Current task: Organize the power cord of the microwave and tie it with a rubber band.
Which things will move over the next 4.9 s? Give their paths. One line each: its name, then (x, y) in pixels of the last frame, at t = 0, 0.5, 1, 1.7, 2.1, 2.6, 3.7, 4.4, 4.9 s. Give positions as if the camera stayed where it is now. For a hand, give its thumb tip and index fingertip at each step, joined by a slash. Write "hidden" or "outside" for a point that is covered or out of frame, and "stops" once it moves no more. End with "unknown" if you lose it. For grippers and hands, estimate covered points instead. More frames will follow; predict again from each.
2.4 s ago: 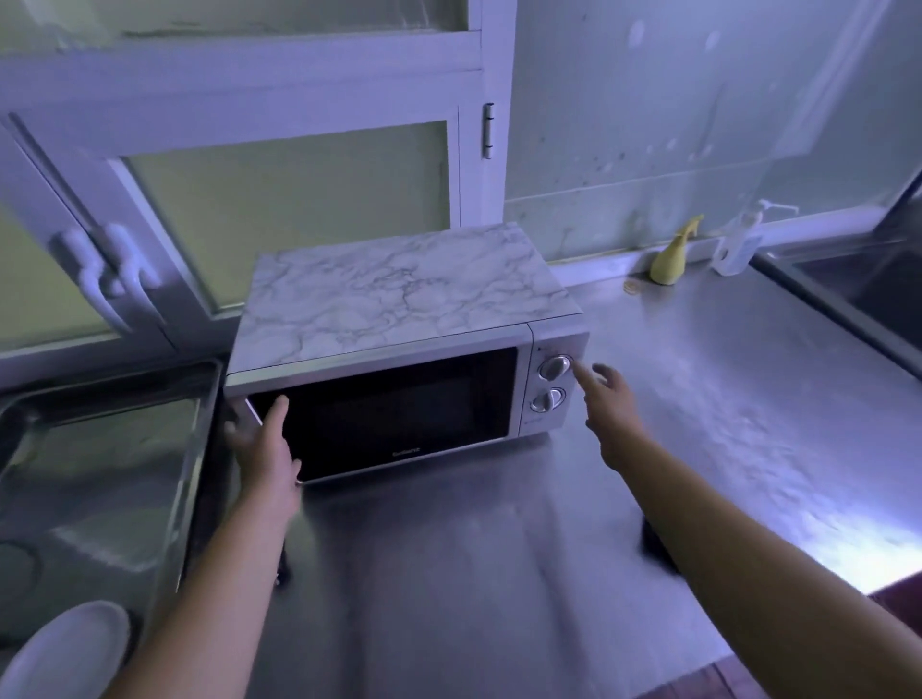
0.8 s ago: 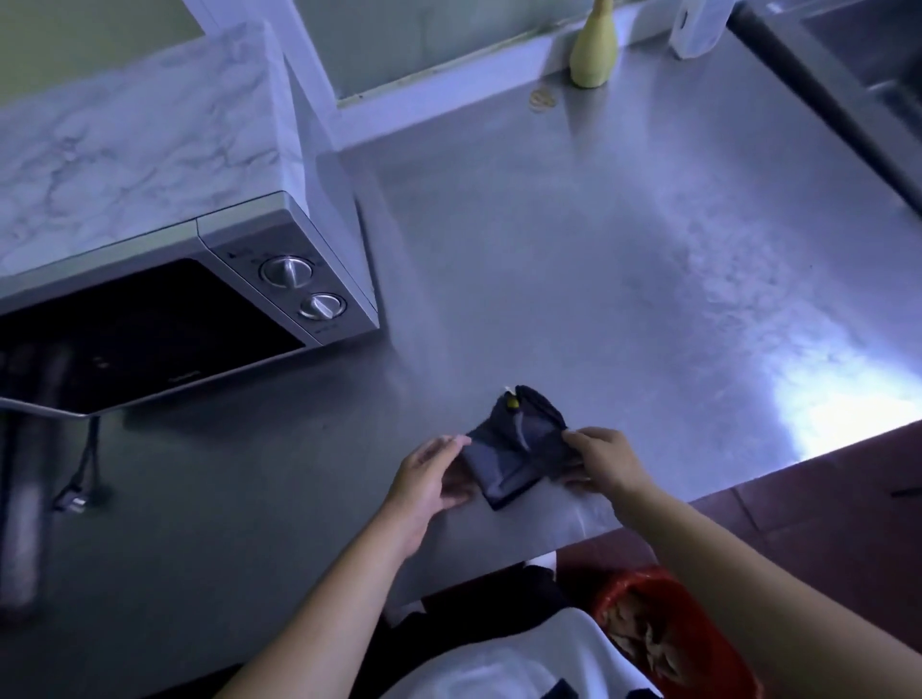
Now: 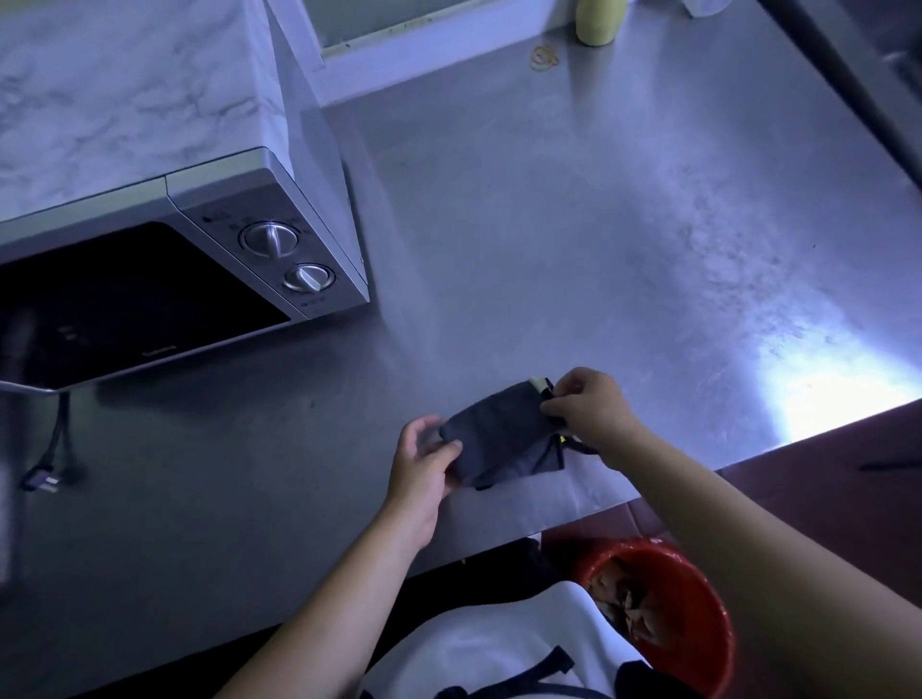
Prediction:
dark gray cloth: (503, 434) (500, 465) (502, 468) (407, 441) (357, 410) (321, 407) (448, 456) (447, 462) (454, 454)
left hand: (458, 447)/(446, 422) (462, 474)/(447, 421) (478, 428)/(490, 416) (412, 357)/(449, 369) (321, 343)/(346, 348) (273, 362)/(244, 353) (440, 464)/(437, 406) (420, 479)/(393, 443) (408, 476)/(402, 470)
right hand: (550, 410)/(558, 401) (552, 474)/(573, 456) (553, 439)/(542, 428) (417, 452)/(438, 417) (468, 386)/(448, 383) (439, 359)/(433, 351) (475, 435)/(486, 393) (484, 410)/(492, 368) (489, 408)/(485, 402)

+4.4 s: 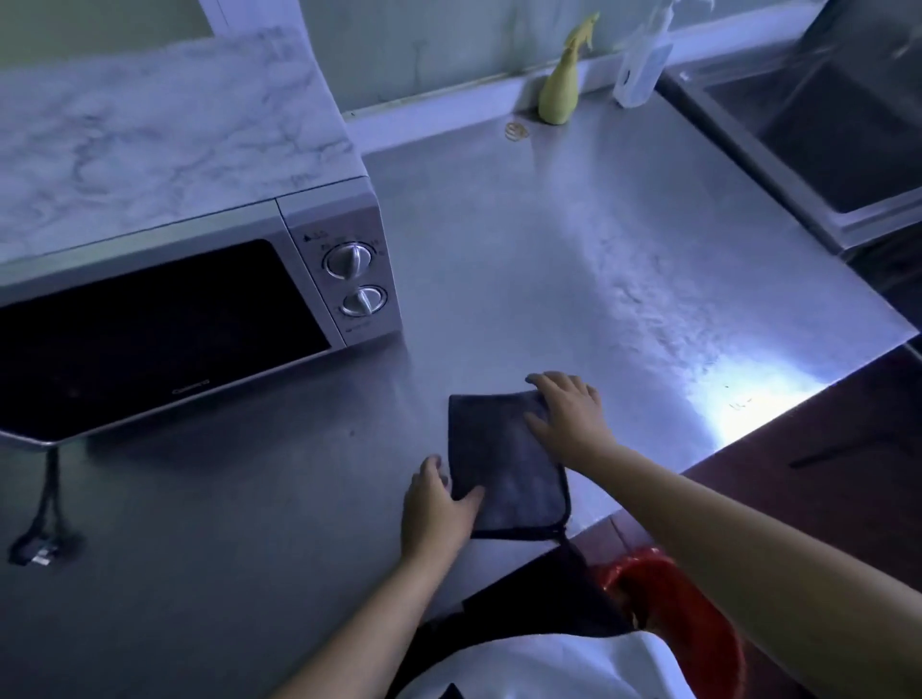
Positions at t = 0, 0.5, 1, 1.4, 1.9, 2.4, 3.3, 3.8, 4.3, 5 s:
dark gray cloth: (506, 464) (509, 457) (602, 227) (559, 193) (475, 140) stops
yellow rubber band: (516, 131) (516, 131) (516, 131) (516, 131) (516, 131) (516, 131) (515, 132) (532, 116) (524, 295) (145, 475)
left hand: (480, 485)/(442, 458) (462, 488)/(456, 482) (536, 245)/(536, 250) (517, 207)/(507, 201) (433, 145)/(417, 118) (463, 160)/(440, 142) (473, 179)/(462, 160) (515, 159)/(503, 136) (512, 328)/(512, 325) (157, 482)/(154, 481)
right hand: (531, 413)/(529, 376) (529, 414)/(524, 409) (636, 228)/(614, 213) (583, 197)/(568, 165) (499, 151)/(494, 121) (473, 158)/(471, 136) (531, 138)/(525, 142) (540, 115)/(541, 116) (537, 297)/(519, 296) (174, 453)/(169, 463)

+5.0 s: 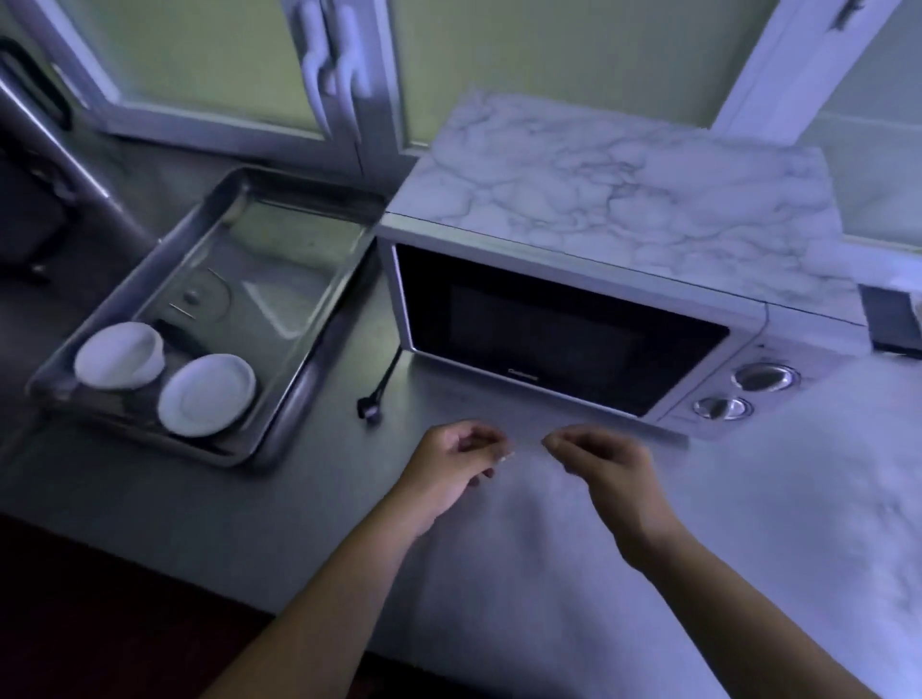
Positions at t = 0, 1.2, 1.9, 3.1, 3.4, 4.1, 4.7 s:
yellow rubber band: (527, 448) (610, 223) stops
black power cord with plug: (380, 389) (365, 184) (379, 202) outside outside outside outside
left hand: (509, 450)/(507, 446) (373, 169)/(372, 166) (386, 191)/(394, 186) outside (601, 0)/outside (705, 116)/(700, 115) (773, 151)/(778, 153)
right hand: (547, 444)/(544, 450) (600, 138)/(595, 135) (410, 152)/(430, 125) outside outside outside outside

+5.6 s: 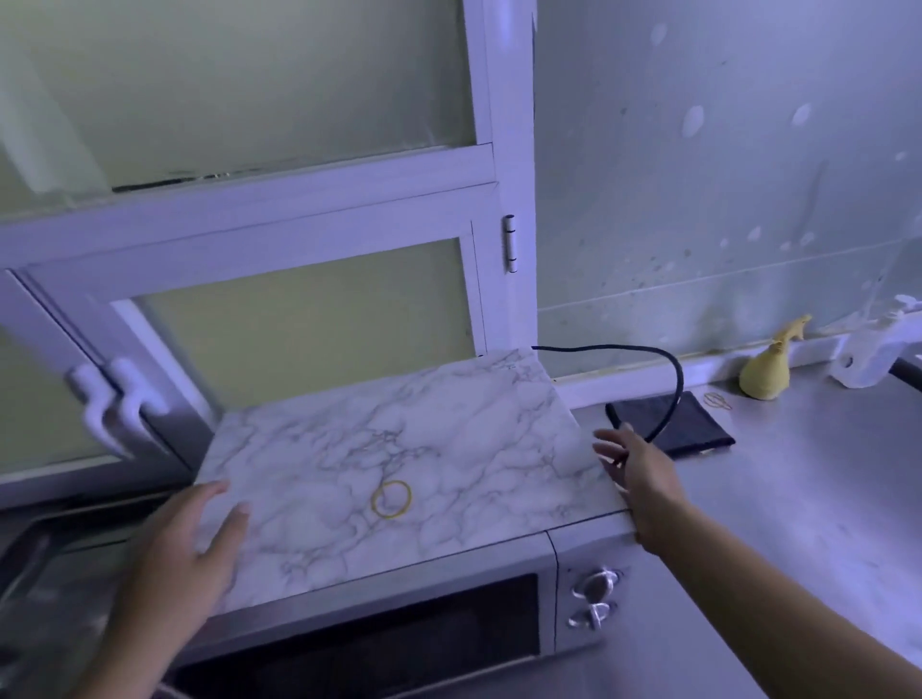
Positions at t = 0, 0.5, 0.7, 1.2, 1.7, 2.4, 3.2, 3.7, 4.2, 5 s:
black power cord with plug: (670, 368) (625, 371) (595, 363) (585, 369) (654, 405) (789, 515) (749, 586) (702, 577) (664, 544) (637, 411)
microwave with marble-patterned top: (411, 526) (390, 511) (364, 495) (354, 491) (341, 502) stops
left hand: (249, 506)/(235, 498) (197, 504)/(201, 499) (175, 482)/(187, 471) (162, 496)/(179, 477) (134, 505)/(157, 481) (645, 641)/(653, 664) (676, 544)/(671, 525) (671, 510)/(669, 507) (657, 490)/(654, 480) (647, 416)/(622, 391)
right hand: (618, 434)/(586, 446) (579, 433)/(546, 442) (541, 431)/(511, 439) (540, 425)/(507, 440) (650, 445)/(633, 484) (808, 518)/(800, 553) (814, 616)/(804, 654) (762, 651)/(763, 696) (721, 650)/(713, 685) (634, 396)/(636, 394)

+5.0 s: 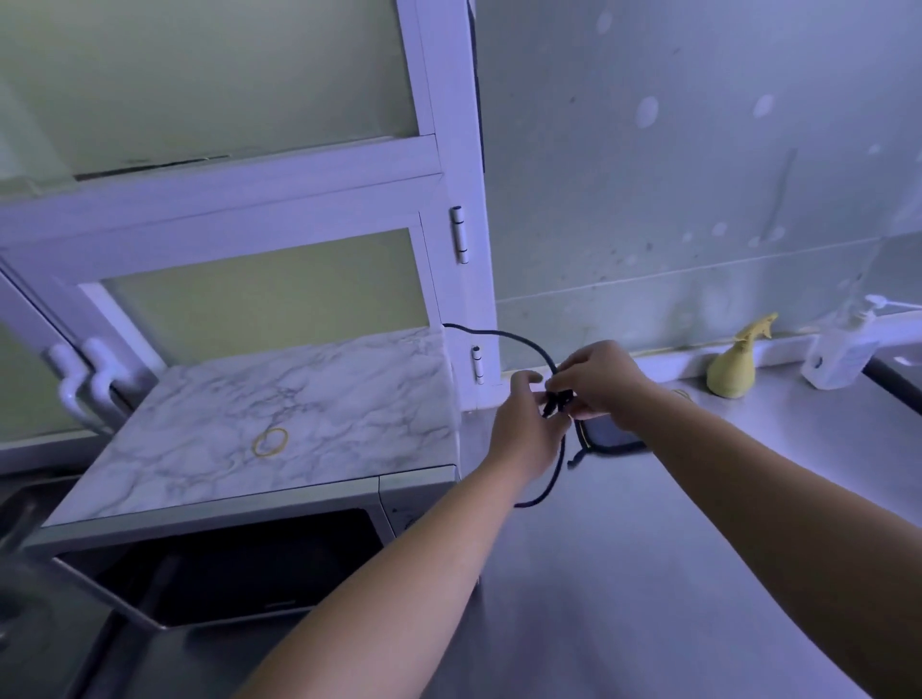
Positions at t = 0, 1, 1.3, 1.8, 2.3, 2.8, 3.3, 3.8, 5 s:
yellow rubber band: (269, 441) (269, 441) (269, 441) (269, 441) (270, 440) (493, 380) (507, 381) (507, 386) (539, 398)
black power cord with plug: (556, 404) (517, 383) (507, 379) (521, 388) (513, 396) (509, 378) (522, 380) (514, 382) (530, 386)
left hand: (563, 409)/(545, 383) (543, 384)/(544, 395) (528, 389)/(525, 394) (313, 392)/(314, 398) (256, 438)/(264, 444) (481, 377)/(476, 367) (478, 382)/(508, 387) (499, 383)/(506, 363) (519, 374)/(528, 370)
right hand: (553, 389)/(556, 387) (525, 364)/(535, 390) (490, 378)/(506, 385) (505, 388)/(515, 396) (502, 395)/(507, 408) (507, 381)/(488, 377) (512, 372)/(513, 382) (506, 394)/(524, 401) (535, 432)/(537, 443)

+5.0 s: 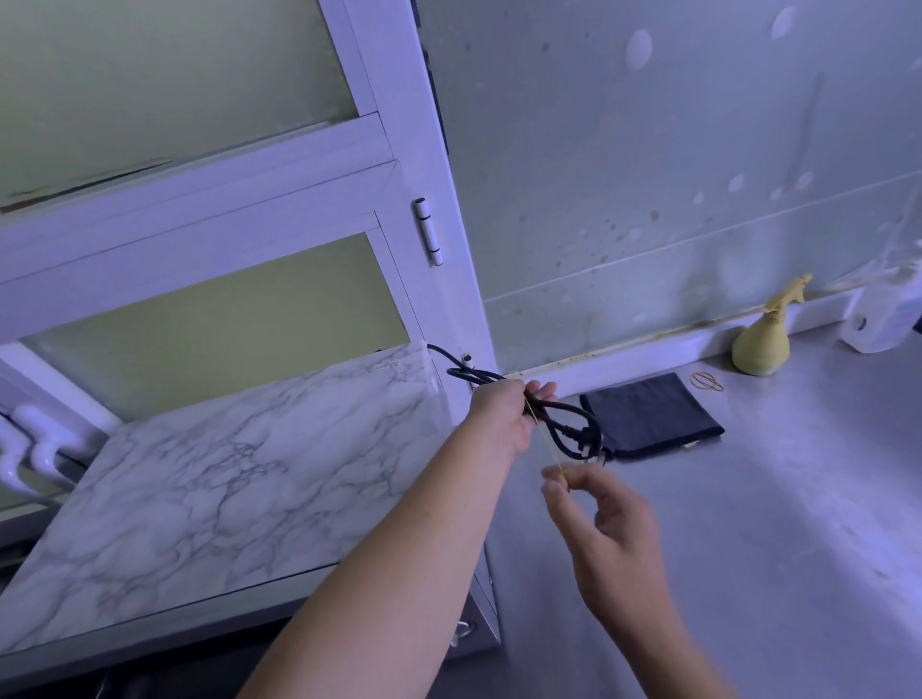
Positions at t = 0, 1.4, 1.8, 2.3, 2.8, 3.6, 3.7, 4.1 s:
yellow rubber band: (545, 437) (529, 387) (529, 409) (540, 405) (544, 384) (580, 454) (578, 464) (571, 486)
black power cord with plug: (533, 405) (499, 427) (500, 438) (503, 431) (509, 419) (522, 431) stops
left hand: (518, 392)/(528, 385) (505, 415)/(507, 410) (505, 430)/(509, 426) (510, 418)/(516, 417) (514, 404)/(518, 407) (526, 420)/(525, 408) (524, 427)/(524, 409) (525, 427)/(526, 417)
right hand: (545, 485)/(549, 500) (583, 398)/(561, 411) (553, 477)/(559, 450) (563, 428)/(613, 428) (564, 349)/(621, 375) (549, 462)/(539, 480) (551, 472)/(532, 485) (536, 465)/(523, 482)

